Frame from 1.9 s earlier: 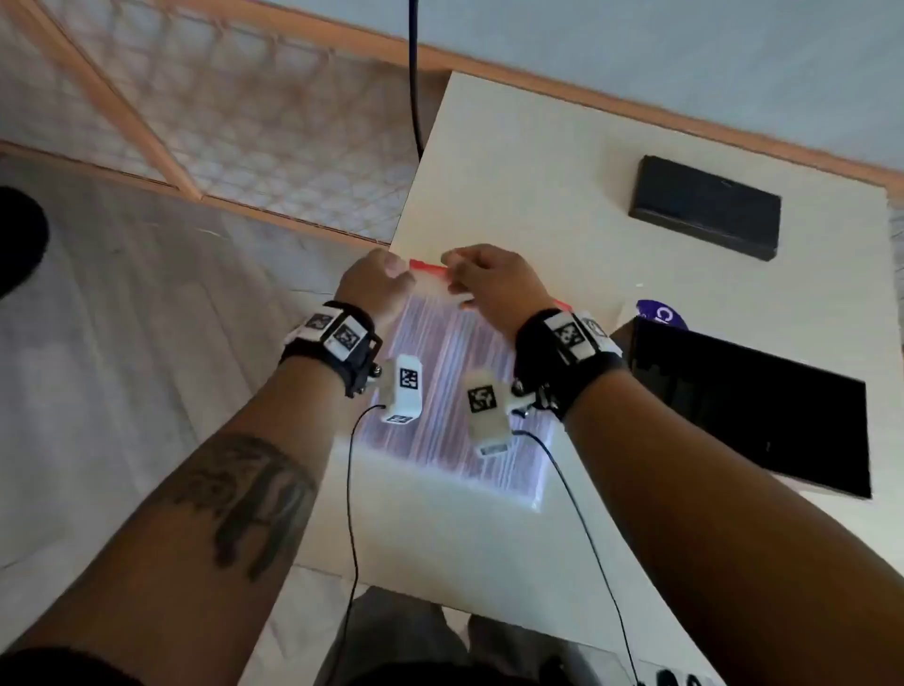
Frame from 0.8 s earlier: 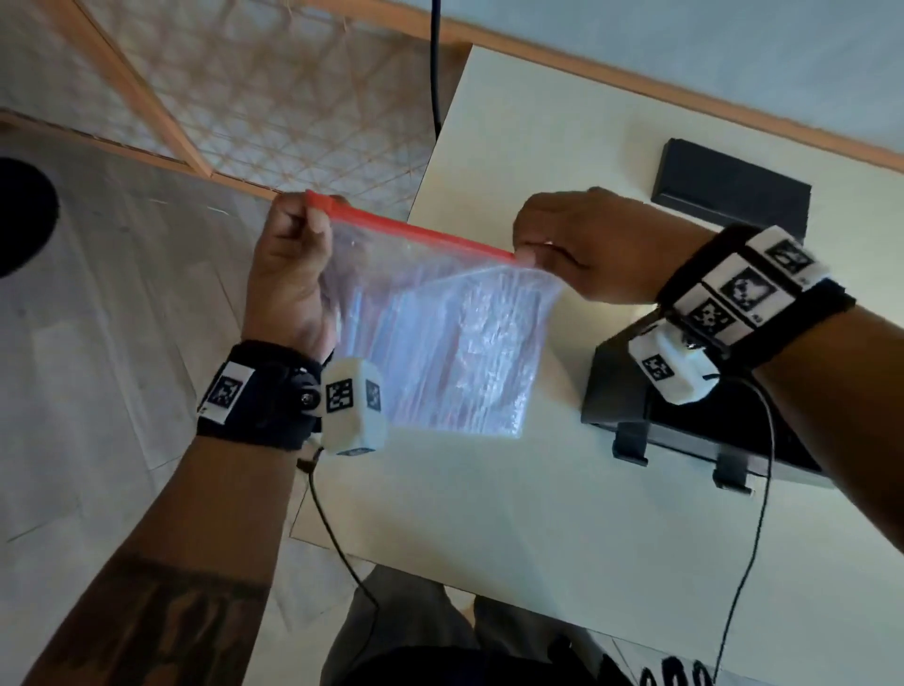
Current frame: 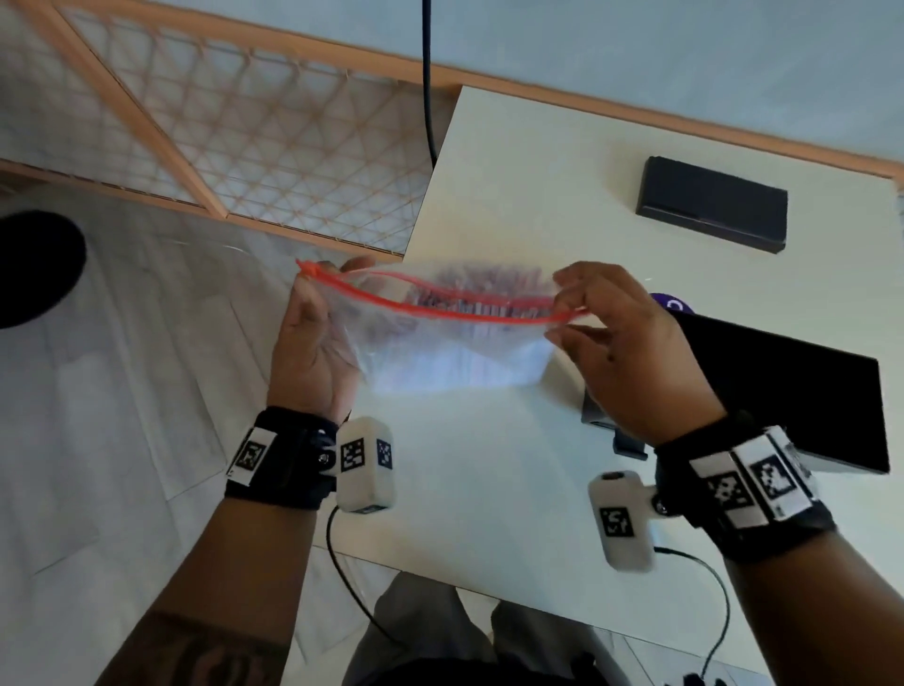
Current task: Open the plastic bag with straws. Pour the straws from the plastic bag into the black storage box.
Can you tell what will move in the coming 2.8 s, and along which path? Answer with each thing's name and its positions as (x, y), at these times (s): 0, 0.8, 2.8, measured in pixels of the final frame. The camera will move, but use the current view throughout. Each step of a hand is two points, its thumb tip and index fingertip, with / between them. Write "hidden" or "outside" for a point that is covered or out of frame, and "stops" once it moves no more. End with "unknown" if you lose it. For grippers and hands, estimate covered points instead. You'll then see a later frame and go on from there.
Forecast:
clear plastic bag with red zipper: (445, 328) (449, 325) (478, 334)
left hand: (325, 277)/(352, 265) (385, 342)/(401, 303) (493, 389)/(463, 330)
right hand: (559, 329)/(557, 319) (533, 354)/(561, 251) (481, 394)/(478, 364)

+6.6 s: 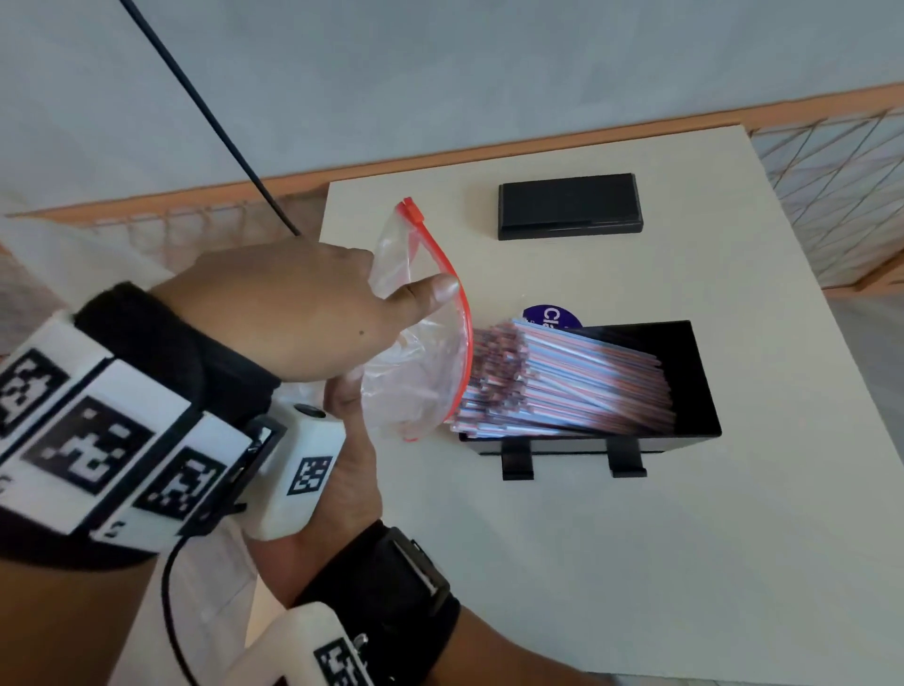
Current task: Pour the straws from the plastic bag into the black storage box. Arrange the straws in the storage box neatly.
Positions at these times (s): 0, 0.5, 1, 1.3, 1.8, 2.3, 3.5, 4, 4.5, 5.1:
clear plastic bag with red zipper: (410, 347) (326, 319) (280, 322) (320, 373) (388, 398) (390, 410) stops
bundle of striped straws: (565, 382) (565, 382) (565, 382) (565, 382) (565, 382) (565, 382) (534, 379) (537, 380) (545, 390) (542, 388)
left hand: (468, 271)/(377, 330) (379, 290)/(329, 330) (313, 306)/(251, 358) (308, 339)/(319, 358) (375, 353)/(388, 381) (316, 328)/(329, 331) (456, 326)/(474, 322) (475, 331)/(478, 316) (444, 339)/(462, 323) (448, 340)/(469, 329)

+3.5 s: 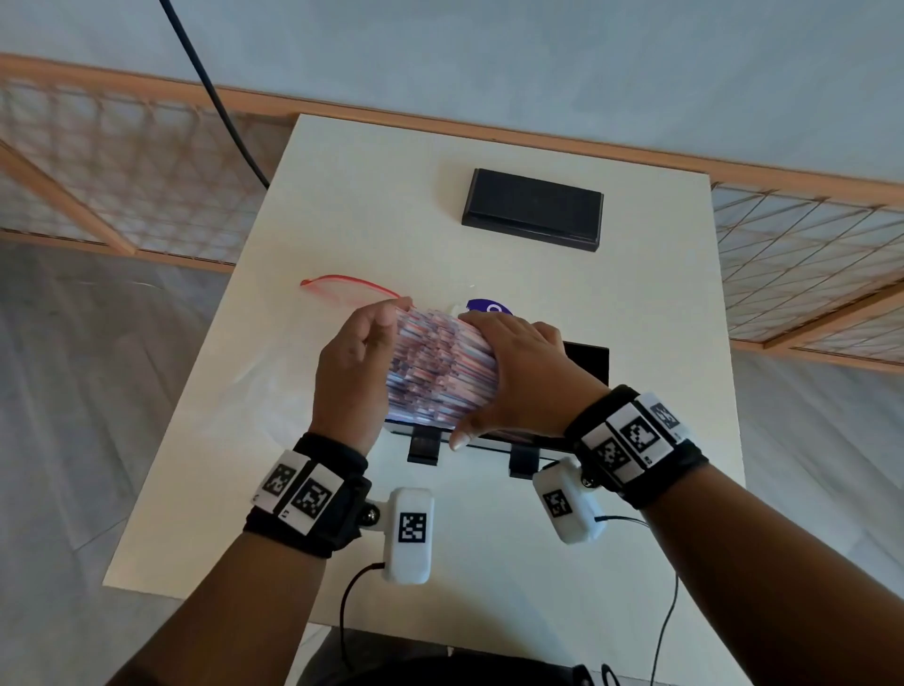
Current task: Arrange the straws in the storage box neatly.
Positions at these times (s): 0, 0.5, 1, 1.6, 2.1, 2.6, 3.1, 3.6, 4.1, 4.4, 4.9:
bundle of striped straws: (455, 372) (457, 374) (462, 384) (460, 382) (461, 382) (459, 383) (464, 377) (466, 378) (476, 384) stops
left hand: (384, 305)/(408, 303) (403, 314)/(412, 299) (368, 316)/(395, 302) (373, 317)/(401, 310) (385, 319)/(410, 315) (368, 307)/(403, 319) (403, 330)/(408, 298) (410, 336)/(409, 292) (405, 340)/(419, 295) (408, 334)/(428, 301) (410, 333)/(435, 307)
right hand: (447, 442)/(460, 322) (450, 452)/(445, 324) (475, 455)/(455, 356) (460, 455)/(460, 347) (455, 460)/(468, 356) (455, 465)/(468, 343) (466, 447)/(449, 343) (460, 449)/(437, 349) (466, 446)/(441, 355) (460, 445)/(436, 361) (467, 443)/(451, 367)

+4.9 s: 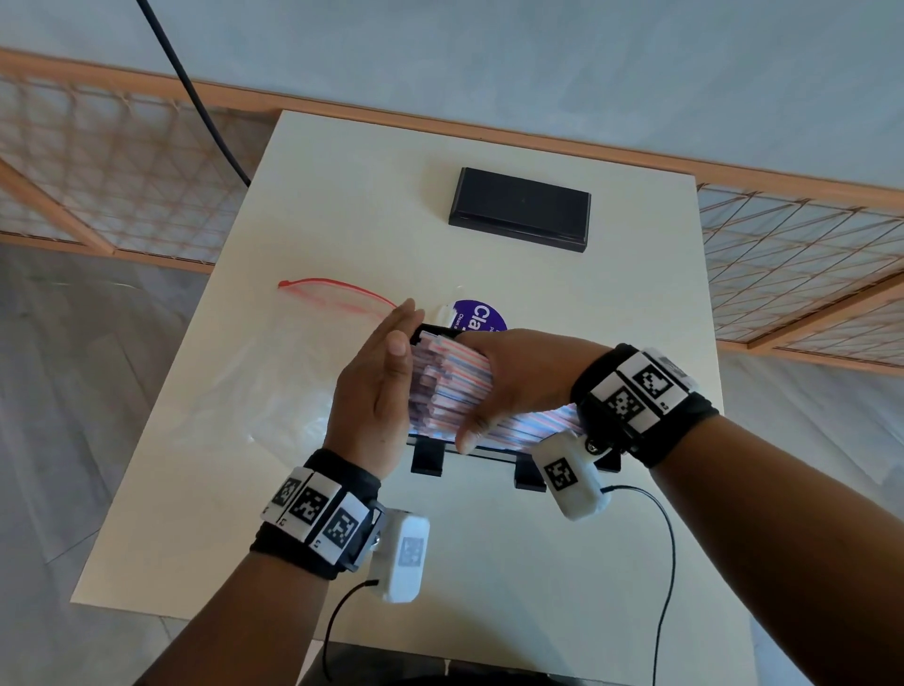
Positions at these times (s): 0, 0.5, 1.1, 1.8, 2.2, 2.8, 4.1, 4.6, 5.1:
left hand: (392, 335)/(420, 308) (369, 334)/(404, 307) (391, 344)/(411, 314) (400, 348)/(419, 313) (403, 355)/(417, 309) (409, 366)/(423, 310) (419, 374)/(428, 317) (415, 377)/(436, 319) (417, 378)/(437, 321)
right hand: (453, 450)/(437, 371) (460, 446)/(460, 344) (498, 478)/(500, 369) (457, 476)/(458, 378) (454, 478)/(453, 388) (447, 472)/(428, 374) (461, 453)/(437, 389) (450, 471)/(423, 374) (451, 446)/(440, 391)

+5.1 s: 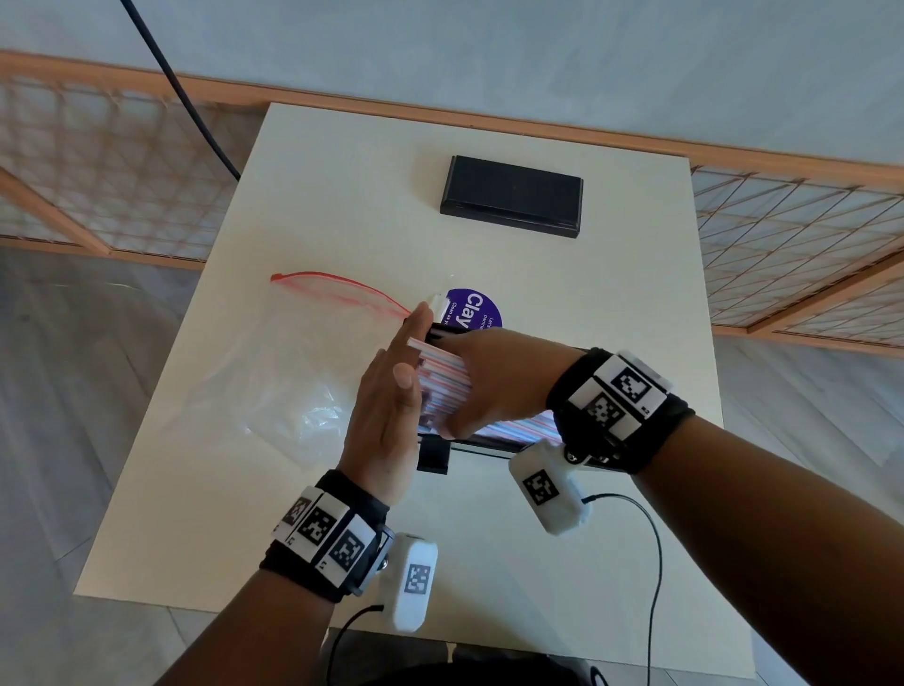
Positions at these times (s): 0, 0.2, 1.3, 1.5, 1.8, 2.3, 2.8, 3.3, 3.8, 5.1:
bundle of striped straws: (455, 388) (451, 388) (493, 389) (500, 393) (502, 396) (499, 393) (498, 395) (495, 396) (496, 393) (486, 397)
left hand: (404, 362)/(425, 307) (410, 367)/(426, 308) (429, 352)/(424, 307) (440, 359)/(437, 308) (446, 366)/(440, 316) (452, 371)/(443, 326) (451, 372)/(451, 340) (448, 372)/(449, 333) (438, 366)/(446, 335) (423, 367)/(426, 331)
right hand: (442, 430)/(431, 377) (442, 431)/(433, 374) (495, 401)/(517, 350) (483, 422)/(518, 363) (481, 428)/(516, 375) (479, 427)/(511, 363) (481, 433)/(502, 368) (482, 446)/(492, 378) (483, 449)/(479, 383) (480, 463)/(459, 375)

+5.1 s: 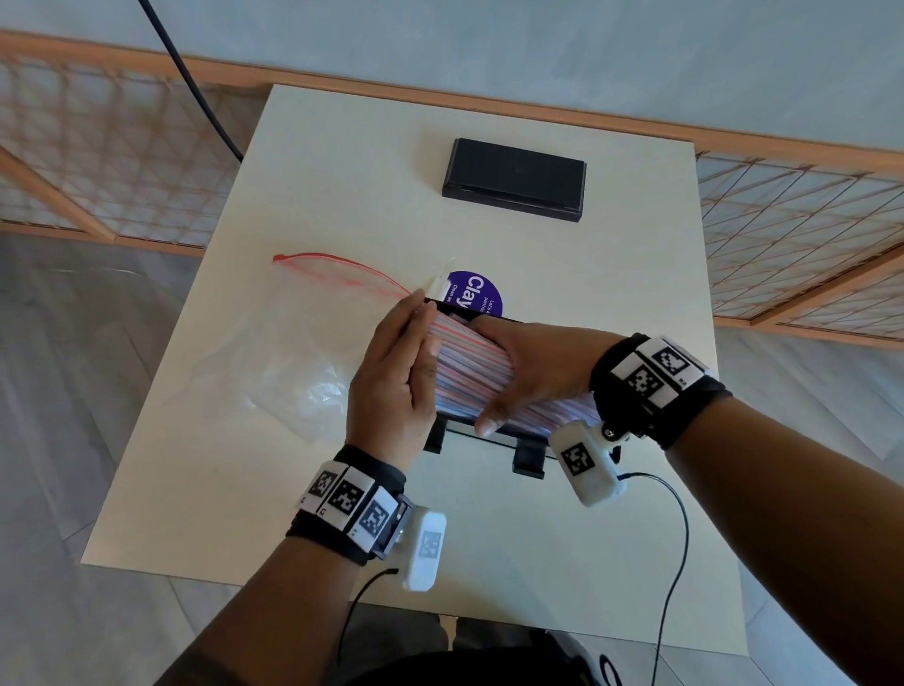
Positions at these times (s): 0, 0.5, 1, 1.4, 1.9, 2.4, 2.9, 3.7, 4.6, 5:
bundle of striped straws: (483, 372) (484, 375) (485, 378) (494, 379) (495, 373) (485, 378) (486, 389) (480, 390) stops
left hand: (422, 341)/(425, 306) (423, 357)/(424, 330) (432, 353)/(423, 325) (428, 333)/(439, 306) (437, 331)/(443, 311) (437, 333)/(441, 311) (435, 331)/(439, 307) (432, 332)/(439, 310) (435, 335)/(438, 314) (435, 355)/(434, 321)
right hand: (477, 435)/(457, 351) (483, 441)/(452, 334) (478, 429)/(432, 322) (497, 445)/(501, 353) (467, 456)/(472, 366) (460, 455)/(438, 357) (456, 435)/(458, 397) (449, 451)/(446, 406) stops

